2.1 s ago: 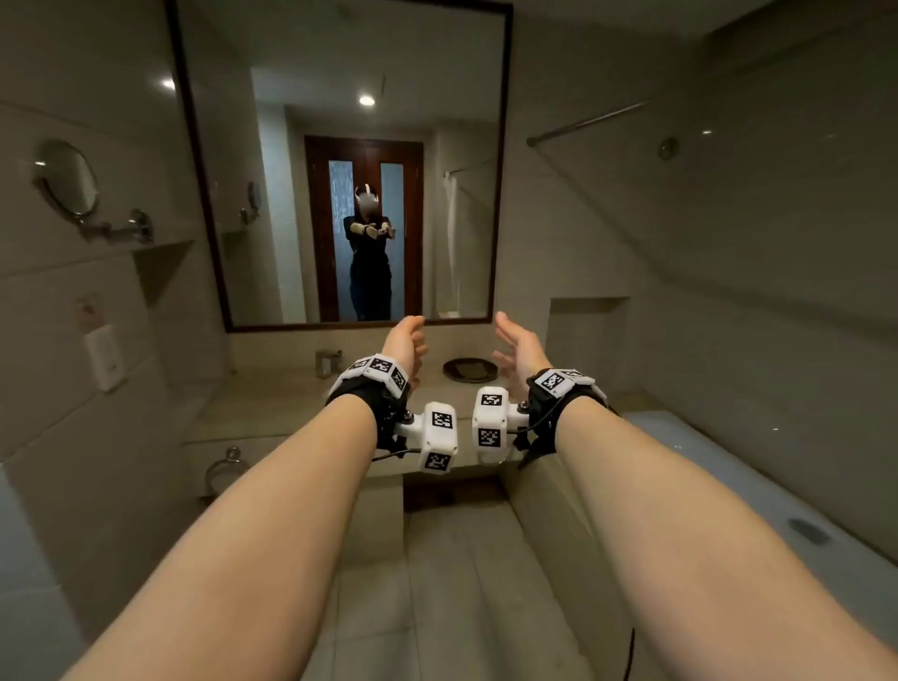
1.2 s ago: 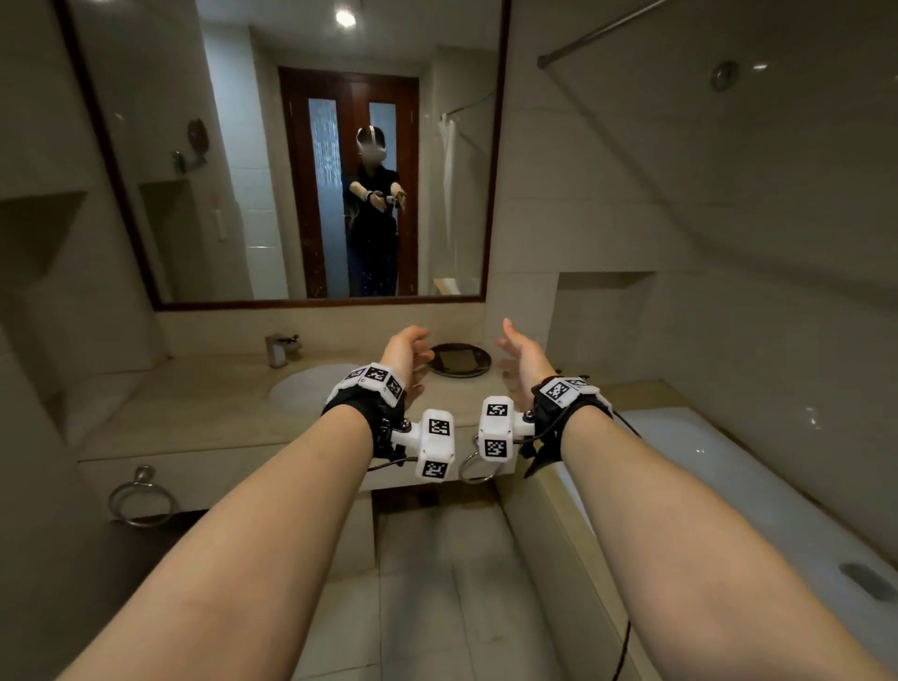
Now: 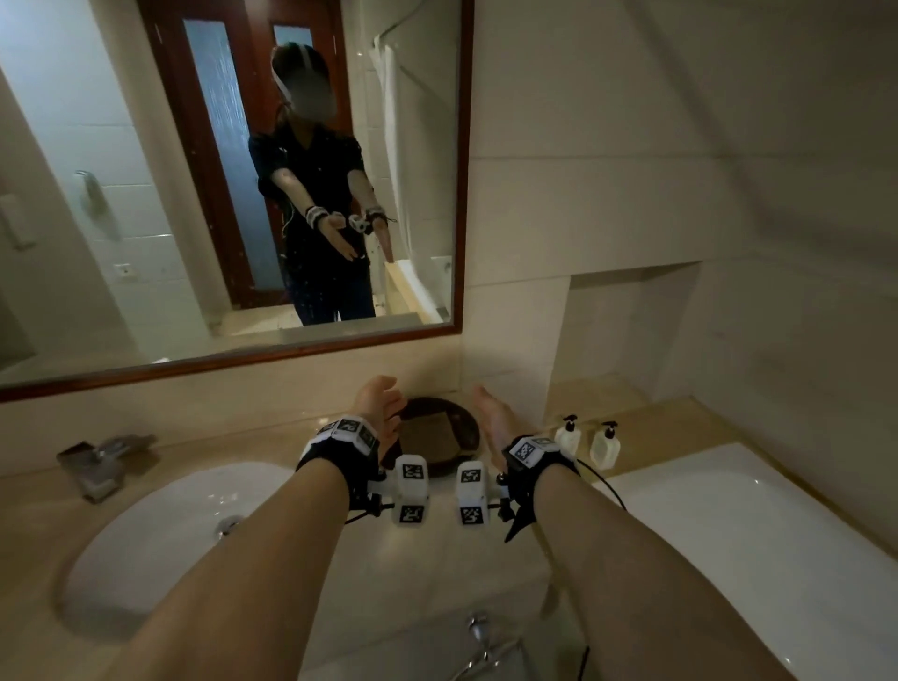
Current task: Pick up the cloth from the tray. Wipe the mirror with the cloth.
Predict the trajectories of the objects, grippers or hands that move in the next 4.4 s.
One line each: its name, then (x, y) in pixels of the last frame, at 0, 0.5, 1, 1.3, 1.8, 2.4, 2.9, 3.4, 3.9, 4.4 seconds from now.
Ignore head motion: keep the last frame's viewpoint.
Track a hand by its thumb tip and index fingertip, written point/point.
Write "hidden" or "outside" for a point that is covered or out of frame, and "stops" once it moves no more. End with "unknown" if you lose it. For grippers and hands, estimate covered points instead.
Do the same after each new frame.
brown folded cloth: (428, 437) (428, 437) (428, 437) (425, 442) (426, 444) (419, 405) (369, 400) (183, 473) outside outside
left hand: (395, 379)/(402, 392) (389, 373)/(394, 390) (392, 403)/(390, 408) (403, 414)/(389, 417) (401, 429)/(401, 422) (400, 396)/(396, 392) (342, 391)/(339, 390) (131, 481)/(124, 479) outside outside
right hand: (469, 376)/(463, 393) (457, 369)/(454, 384) (447, 402)/(451, 411) (444, 418)/(446, 420) (441, 417)/(441, 415) (437, 381)/(439, 382) (389, 375)/(389, 370) (210, 433)/(209, 425) outside outside

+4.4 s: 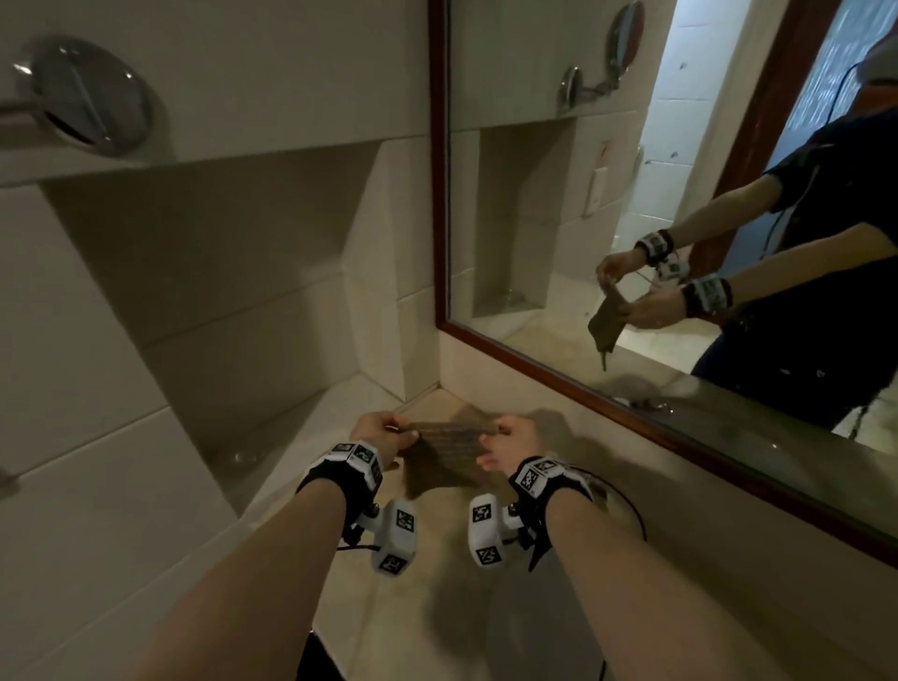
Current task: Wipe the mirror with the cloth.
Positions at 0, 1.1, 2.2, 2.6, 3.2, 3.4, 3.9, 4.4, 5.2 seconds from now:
brown folded cloth: (448, 456) (465, 235) (484, 170) (480, 139) (470, 42) (478, 105) outside (470, 54) (487, 14)
left hand: (416, 434)/(410, 432) (453, 207)/(452, 207) (450, 80)/(446, 55) (449, 55)/(433, 16) (445, 65)/(431, 18) (447, 70)/(432, 14) (445, 64)/(432, 12) (445, 70)/(433, 12) (455, 33)/outside
right hand: (481, 440)/(488, 425) (499, 226)/(499, 222) (463, 215)/(455, 175) (454, 178)/(454, 144) (451, 100)/(451, 45) (450, 153)/(454, 113) (459, 23)/outside (456, 106)/(455, 57) (463, 73)/(467, 13)

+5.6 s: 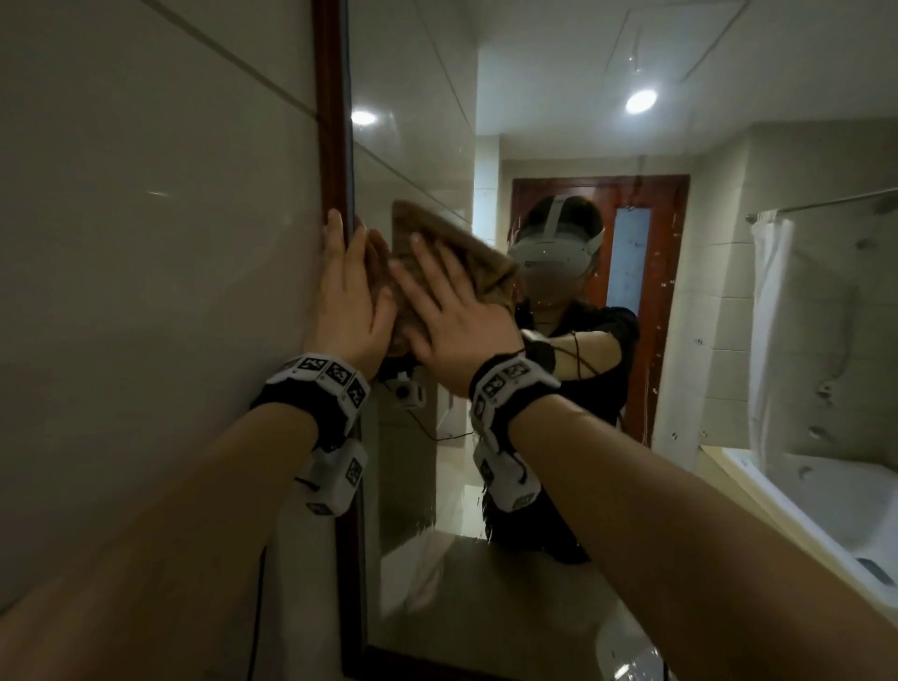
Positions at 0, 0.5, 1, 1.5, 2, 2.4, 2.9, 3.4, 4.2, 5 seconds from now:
brown folded cloth: (448, 272) (477, 284) (574, 220) (556, 289) (655, 200) (704, 187) (548, 223) (734, 177) (609, 238) (503, 348)
left hand: (384, 281)/(355, 228) (388, 283)/(356, 225) (386, 284)/(351, 226) (390, 286)/(357, 228) (394, 287)/(360, 235) (396, 290)/(363, 238) (394, 287)/(361, 238) (390, 280)/(354, 231) (393, 326)/(360, 280) (367, 412)/(336, 357)
right hand: (404, 326)/(399, 258) (433, 340)/(431, 271) (511, 262)/(532, 190) (523, 344)/(502, 281) (573, 238)/(603, 162) (622, 222)/(657, 143) (500, 268)/(512, 194) (643, 196)/(702, 123) (542, 289)/(558, 220) (457, 401)/(456, 338)

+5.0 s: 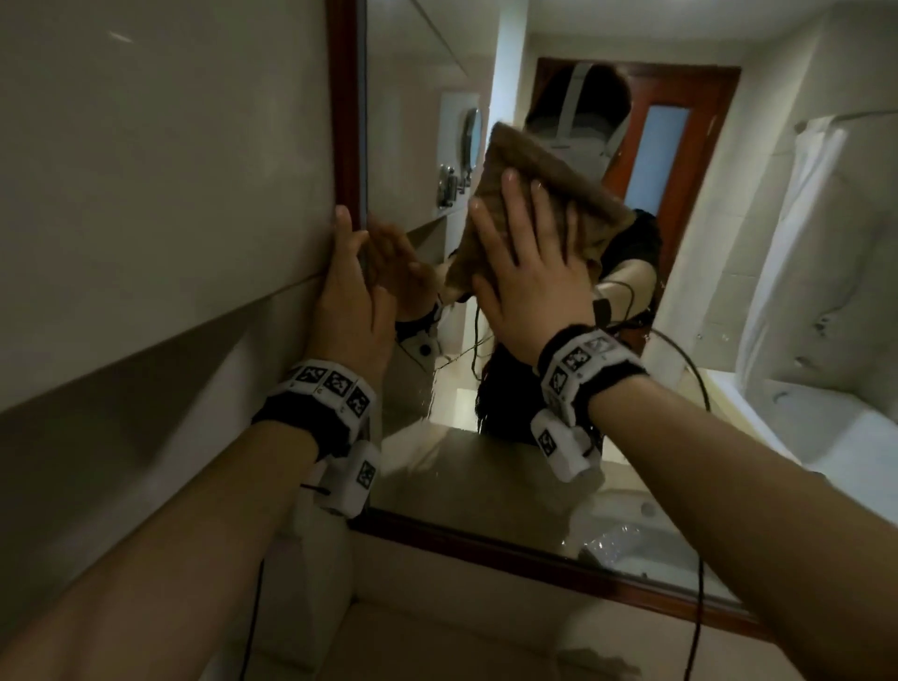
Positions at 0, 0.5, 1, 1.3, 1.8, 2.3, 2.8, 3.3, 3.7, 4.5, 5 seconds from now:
brown folded cloth: (533, 222) (469, 366) (416, 377) (426, 464) (417, 464) (443, 495) (533, 411) (534, 511) (582, 422) (690, 311) (624, 472)
left hand: (378, 284)/(344, 219) (374, 324)/(356, 268) (364, 381)/(348, 336) (368, 385)/(346, 337) (366, 389)/(348, 341) (381, 390)/(356, 342) (410, 425)/(365, 381) (474, 635)/(488, 565) (521, 618)/(531, 552) (549, 582)/(528, 563) (532, 581)/(519, 582)
right hand: (476, 280)/(481, 206) (442, 410)/(424, 362) (384, 431)/(371, 380) (395, 506)/(378, 455) (376, 510)/(373, 462) (420, 533)/(405, 487) (494, 461)/(485, 407) (521, 557)/(498, 500) (542, 459)/(536, 409) (639, 350)/(644, 289) (593, 518)/(576, 465)

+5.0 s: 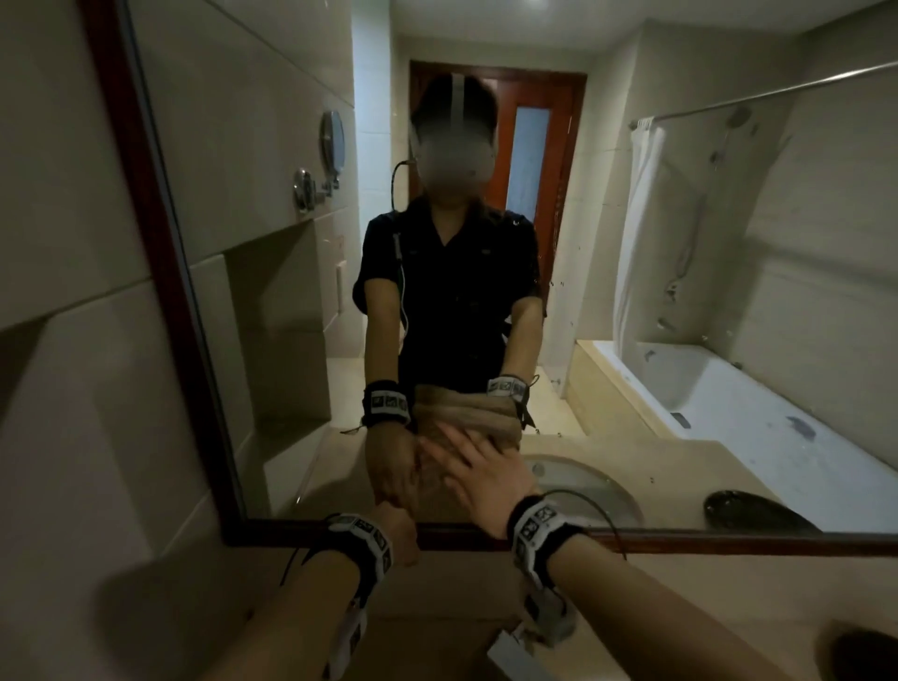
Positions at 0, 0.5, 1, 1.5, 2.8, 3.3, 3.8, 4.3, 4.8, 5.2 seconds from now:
brown folded cloth: (469, 435) (493, 296) (495, 340) (507, 343) (536, 301) (525, 264) (454, 188) (528, 157) (533, 191) (565, 126)
left hand: (409, 552)/(398, 556) (411, 554)/(403, 550) (411, 550)/(397, 554) (416, 544)/(406, 538) (462, 296)/(451, 228) (450, 296)/(449, 230) (427, 285)/(409, 204) (517, 257)/(518, 184) (496, 309)/(494, 247) (445, 304)/(439, 239)
right hand: (445, 481)/(428, 437) (451, 336)/(441, 277) (466, 375)/(451, 325) (474, 382)/(465, 328) (499, 338)/(499, 281) (484, 303)/(485, 242) (407, 249)/(398, 177) (471, 217)/(476, 138) (489, 229)/(491, 160) (506, 164)/(527, 91)

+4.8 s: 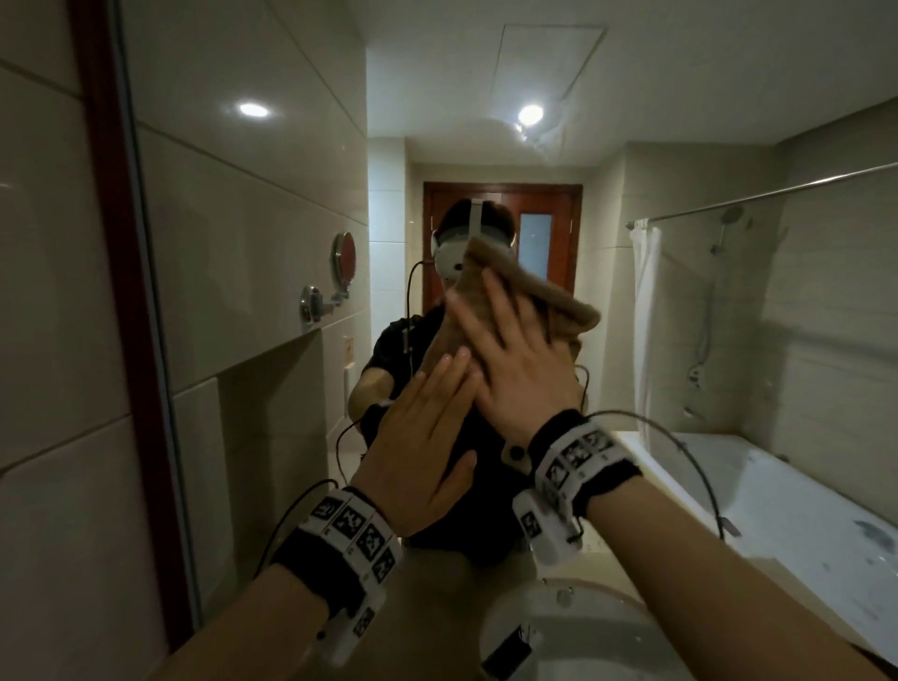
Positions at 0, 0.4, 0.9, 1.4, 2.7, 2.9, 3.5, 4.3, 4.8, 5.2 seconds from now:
brown folded cloth: (509, 317) (535, 259) (535, 602) (592, 413) (463, 448) (437, 601) (392, 425) (375, 472) (407, 649) (461, 480)
left hand: (476, 443)/(472, 375) (423, 435)/(416, 368) (427, 450)/(414, 379) (475, 558)/(465, 485) outside outside outside outside outside outside
right hand: (468, 355)/(465, 290) (480, 294)/(495, 230) (502, 659)/(488, 585) (545, 449)/(549, 394) (421, 486)/(411, 441) (417, 651)/(383, 610) (352, 458)/(337, 410) (354, 516)/(324, 470) outside/(364, 660) (435, 523)/(418, 474)

